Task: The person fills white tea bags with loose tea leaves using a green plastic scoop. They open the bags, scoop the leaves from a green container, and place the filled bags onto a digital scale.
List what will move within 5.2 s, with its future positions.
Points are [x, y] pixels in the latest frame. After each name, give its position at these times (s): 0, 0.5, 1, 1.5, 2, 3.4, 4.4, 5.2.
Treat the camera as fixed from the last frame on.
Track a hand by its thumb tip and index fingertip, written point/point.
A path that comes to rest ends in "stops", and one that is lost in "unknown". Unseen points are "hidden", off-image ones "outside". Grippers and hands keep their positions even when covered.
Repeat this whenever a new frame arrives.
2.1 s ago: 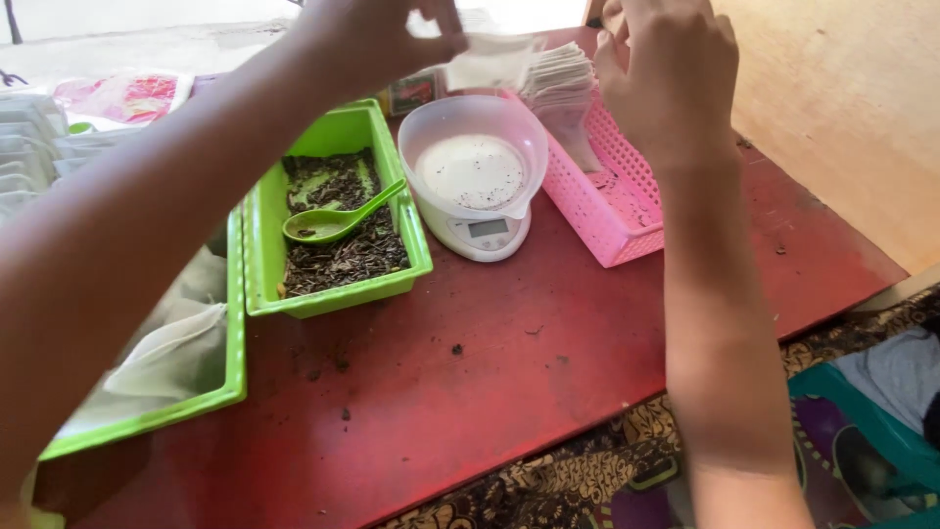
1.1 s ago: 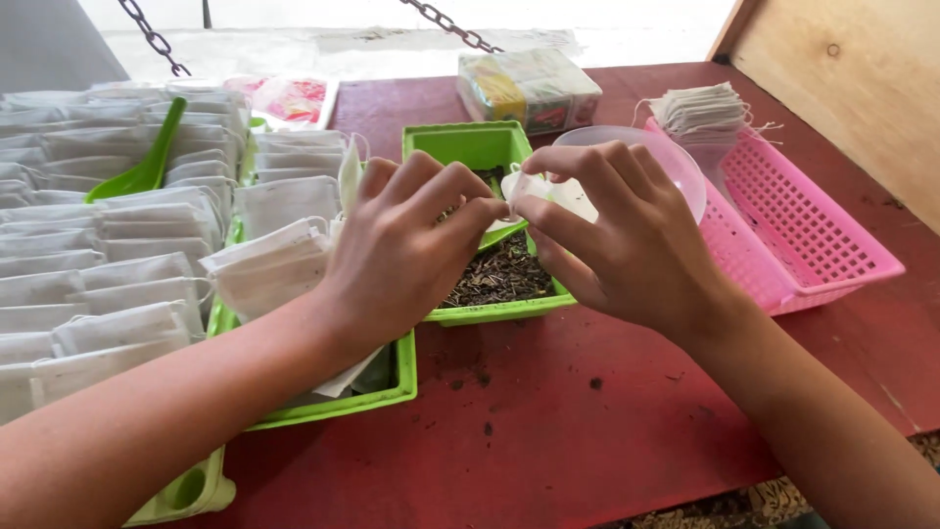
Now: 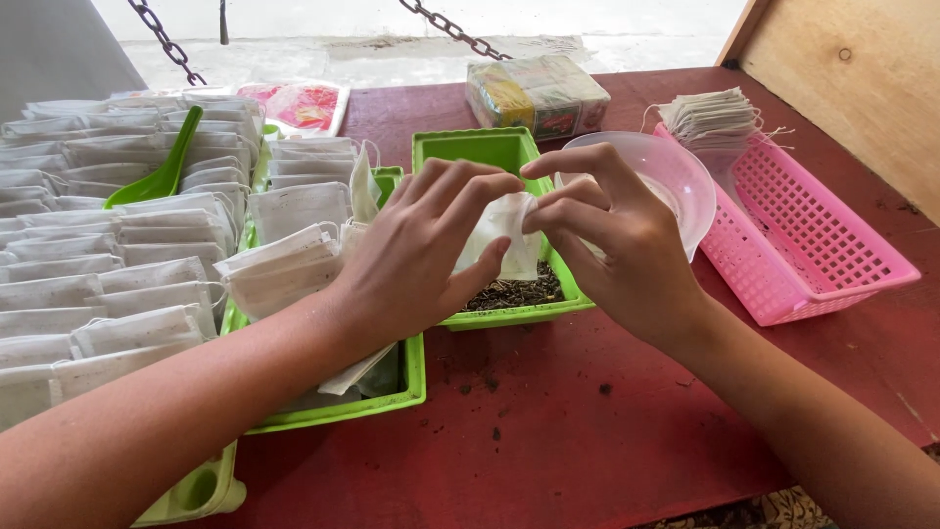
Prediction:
white tea bag: [504, 238] [509, 243] [514, 237] [503, 234] [501, 231] [484, 224] [506, 254] [477, 229]
left hand: [508, 243]/[518, 192] [505, 223]/[513, 216] [487, 249]/[528, 182] [505, 286]/[520, 164] [493, 281]/[525, 159] [495, 272]/[491, 188] [520, 267]/[526, 202] [498, 265]/[485, 197]
right hand: [536, 218]/[529, 232] [523, 228]/[519, 233] [534, 229]/[529, 221] [530, 239]/[528, 224] [525, 235]/[520, 217] [542, 239]/[548, 243] [519, 268]/[516, 246] [537, 244]/[539, 232]

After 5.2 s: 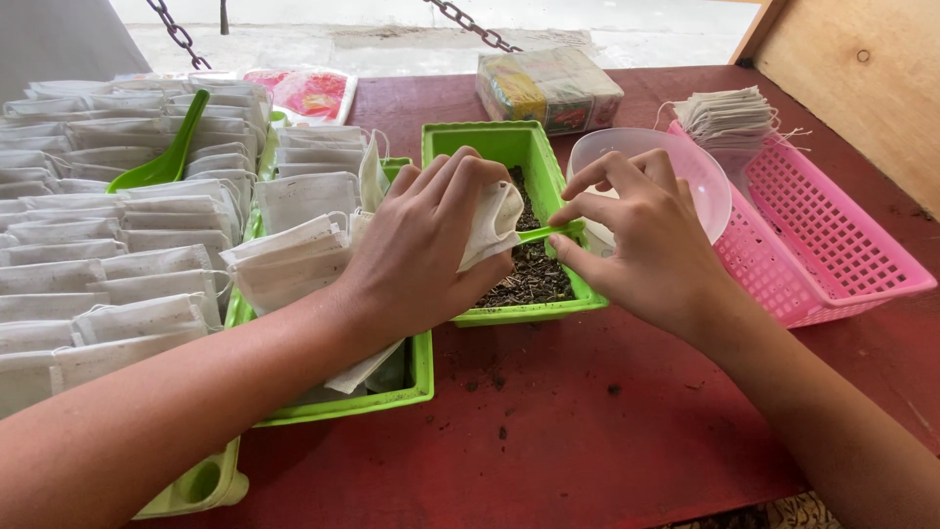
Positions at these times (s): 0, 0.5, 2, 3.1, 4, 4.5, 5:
white tea bag: [491, 225] [487, 220] [487, 219] [485, 220] [465, 197] [473, 202] [476, 203]
green plastic scoop: [529, 235] [524, 239] [537, 254] [528, 240] [519, 223] [511, 256] [513, 251]
left hand: [510, 262]/[499, 193] [502, 255]/[491, 192] [497, 258]/[491, 194] [499, 254]/[489, 192] [484, 208]/[465, 175] [491, 218]/[476, 178] [493, 224]/[481, 179]
right hand: [549, 242]/[552, 229] [555, 223]/[560, 219] [566, 206]/[546, 203] [565, 194]/[574, 219] [557, 219]/[570, 202] [555, 235]/[556, 217] [568, 246]/[570, 227]

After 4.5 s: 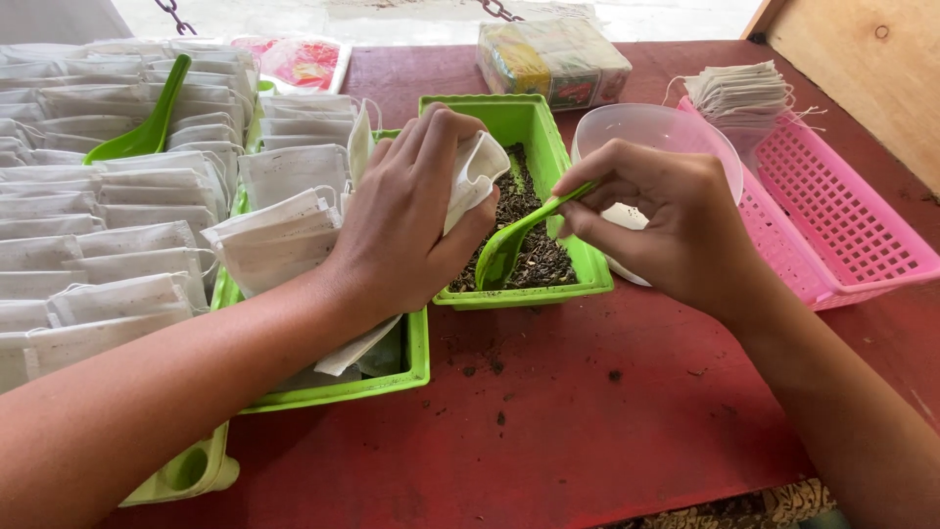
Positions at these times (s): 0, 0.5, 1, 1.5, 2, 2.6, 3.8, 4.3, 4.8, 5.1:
green plastic scoop: [515, 237] [520, 231] [526, 222] [533, 229] [532, 190] [530, 241] [561, 248] [529, 243] [565, 256] [547, 236]
left hand: [494, 196]/[478, 152] [495, 202]/[483, 153] [497, 203]/[483, 153] [498, 204]/[486, 155] [500, 207]/[485, 160] stops
right hand: [561, 215]/[562, 195] [574, 227]/[577, 207] [582, 190]/[598, 192] [577, 204]/[602, 206] [585, 180]/[593, 173] [591, 186]/[574, 200] [614, 201]/[595, 217] [599, 192]/[572, 211] [617, 203]/[598, 230] [594, 220]/[570, 234]

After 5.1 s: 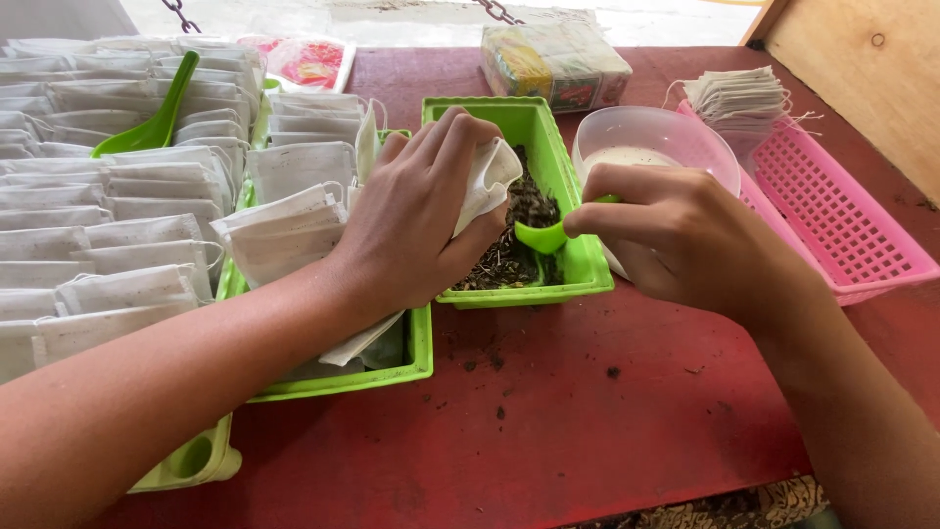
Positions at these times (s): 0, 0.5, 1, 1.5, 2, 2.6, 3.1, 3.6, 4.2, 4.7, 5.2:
green plastic scoop: [549, 235] [539, 249] [567, 248] [550, 211] [507, 249] [509, 254] [506, 253] [508, 255] [522, 247] [528, 213] [517, 204]
left hand: [505, 211]/[491, 158] [503, 214]/[491, 157] [503, 211]/[492, 155] [505, 211]/[493, 156] [504, 205]/[490, 158] [504, 200]/[488, 163] [503, 202]/[489, 159] [503, 202]/[487, 164] [503, 201]/[487, 162] [498, 192]/[495, 158] [487, 189]/[487, 167]
right hand: [595, 219]/[572, 233] [602, 188]/[574, 210] [633, 190]/[579, 218] [606, 176]/[579, 188] [570, 203]/[536, 215] [566, 220]/[533, 231] [569, 213]/[533, 230] [575, 215]/[535, 221] [589, 197]/[555, 215] [591, 187]/[543, 201] [572, 184]/[540, 186]

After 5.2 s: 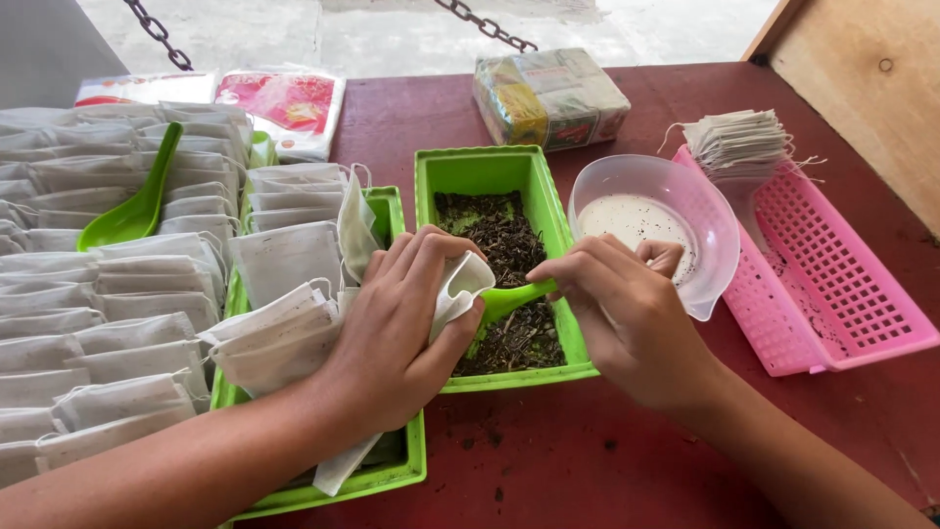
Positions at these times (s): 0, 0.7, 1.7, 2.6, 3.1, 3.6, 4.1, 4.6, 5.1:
green plastic scoop: [508, 300] [511, 287] [514, 298] [508, 284] [519, 292] [519, 281] [527, 248] stops
right hand: [563, 278]/[531, 284] [577, 270]/[544, 274] [567, 273]/[549, 274] [567, 274]/[535, 276] [578, 274]/[560, 270] [593, 249]/[588, 252] [564, 276]/[557, 259] [565, 256]/[564, 255] [558, 261]/[558, 254]

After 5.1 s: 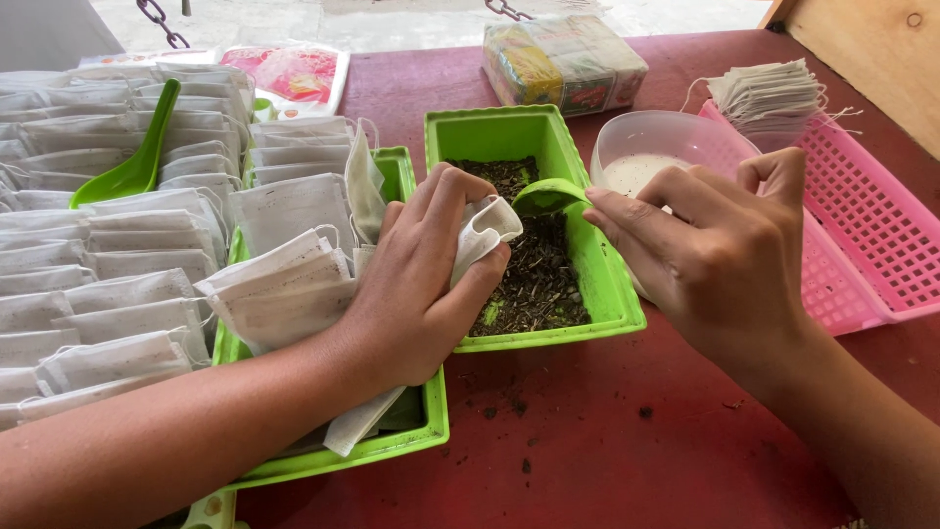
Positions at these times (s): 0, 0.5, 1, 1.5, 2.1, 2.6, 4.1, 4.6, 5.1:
green plastic scoop: [555, 193] [546, 242] [543, 249] [555, 230] [550, 216] [553, 208] [537, 244] [542, 237] [532, 205]
right hand: [588, 205]/[589, 194] [599, 225]/[588, 201] [591, 239]/[571, 220] [610, 230]/[580, 212] [604, 234]/[571, 210] [598, 229]/[577, 212] [564, 247]/[557, 220] [574, 234]/[561, 213] [573, 209]/[563, 190]

